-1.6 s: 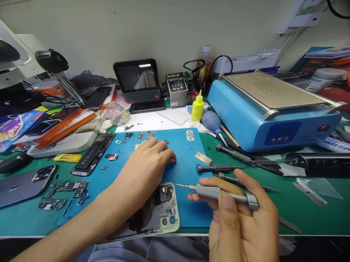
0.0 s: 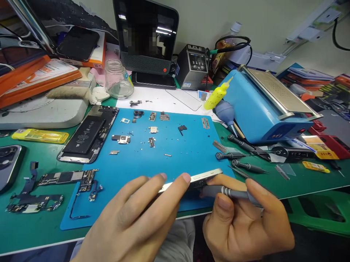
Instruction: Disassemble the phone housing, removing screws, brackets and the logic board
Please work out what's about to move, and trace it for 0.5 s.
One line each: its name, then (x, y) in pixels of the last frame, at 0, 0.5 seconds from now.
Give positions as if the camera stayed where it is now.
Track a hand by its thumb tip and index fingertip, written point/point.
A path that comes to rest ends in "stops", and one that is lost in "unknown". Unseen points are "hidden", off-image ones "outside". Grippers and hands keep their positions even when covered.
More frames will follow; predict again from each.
silver-grey precision screwdriver: (230, 193) (219, 190)
right hand: (216, 184)/(247, 174) (214, 185)/(222, 180)

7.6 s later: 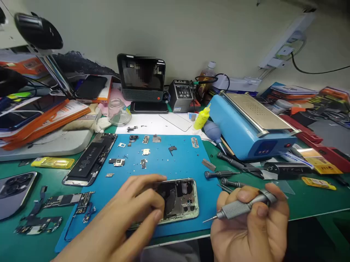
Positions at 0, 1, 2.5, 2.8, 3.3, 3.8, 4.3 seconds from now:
light green phone housing: (164, 202) (166, 206) (163, 217) (163, 217) (162, 219) (159, 221) (160, 223)
silver-grey precision screwdriver: (241, 208) (250, 218) (233, 185) (236, 175) (227, 167) (234, 171) (231, 193)
left hand: (156, 204)/(160, 214) (174, 170)/(172, 162) (154, 234)/(158, 201) (156, 236)/(158, 201) (154, 238)/(157, 201) (152, 242)/(153, 202) (153, 245)/(154, 202)
right hand: (260, 196)/(267, 185) (263, 206)/(267, 193) (226, 162)/(218, 158) (227, 155)/(226, 150) (208, 162)/(212, 161) (222, 168)/(228, 165) (225, 186)/(217, 172)

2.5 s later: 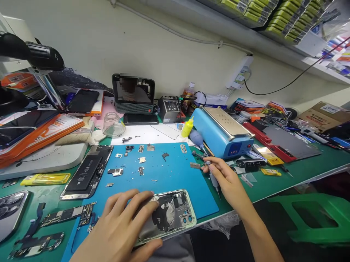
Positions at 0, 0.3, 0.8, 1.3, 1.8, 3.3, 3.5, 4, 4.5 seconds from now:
silver-grey precision screwdriver: (214, 179) (216, 172) (209, 166) (215, 169) (213, 186) (214, 178) stops
metal tweezers: hidden hidden hidden hidden hidden (225, 168) (231, 161) (199, 216) (197, 216)
left hand: (155, 233)/(157, 201) (157, 234)/(157, 202) (155, 235)/(156, 202) (155, 237)/(153, 202) (156, 240)/(154, 202) (156, 242)/(155, 203) (155, 238)/(155, 201) (152, 229)/(167, 212) (162, 227)/(174, 213)
right hand: (207, 161)/(202, 160) (208, 157)/(208, 153) (195, 164)/(198, 162) (205, 167)/(210, 165) (209, 181)/(202, 171) (215, 162)/(216, 162) (225, 167)/(229, 155) (199, 214)/(193, 219) (197, 214)/(190, 213)

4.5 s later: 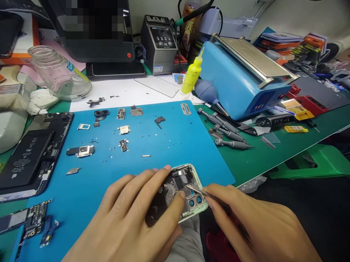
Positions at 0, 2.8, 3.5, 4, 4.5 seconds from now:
light green phone housing: (170, 198) (166, 205) (166, 207) (185, 218) (185, 218)
metal tweezers: (213, 200) hidden (221, 224) (211, 207) (274, 193)
small black flex cable module with metal bracket: hidden (183, 179) (183, 179) (190, 178) (195, 138)
left hand: (163, 212)/(179, 193) (177, 219)/(180, 187) (175, 229)/(174, 188) (179, 199)/(188, 195) (188, 139)/(185, 148)

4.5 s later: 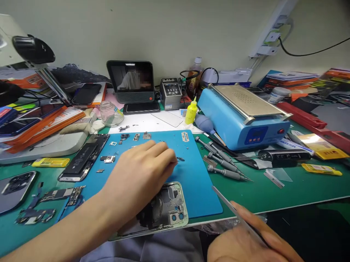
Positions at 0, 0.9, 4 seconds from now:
metal tweezers: (241, 218) (256, 228) hidden
small black flex cable module with metal bracket: (178, 159) (187, 161) (187, 161)
left hand: (171, 159)/(169, 166) (164, 160)/(171, 162) (130, 219)/(142, 208)
right hand: (274, 245)/(250, 227) (256, 220)/(250, 214) unknown

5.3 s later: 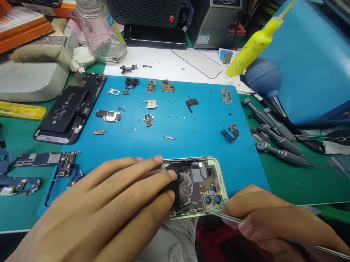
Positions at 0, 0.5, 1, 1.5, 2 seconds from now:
light green phone housing: (179, 188) (180, 188) (180, 188) (172, 181) (171, 189)
metal tweezers: hidden hidden (314, 224) (217, 217) (246, 214)
thin metal-backed flex strip: (190, 210) (190, 210) (192, 212) (184, 209) (202, 209)
left hand: (140, 219)/(175, 201) (182, 215)/(188, 199) (190, 207)/(189, 211) (179, 212)/(180, 212) (163, 202)/(175, 185)

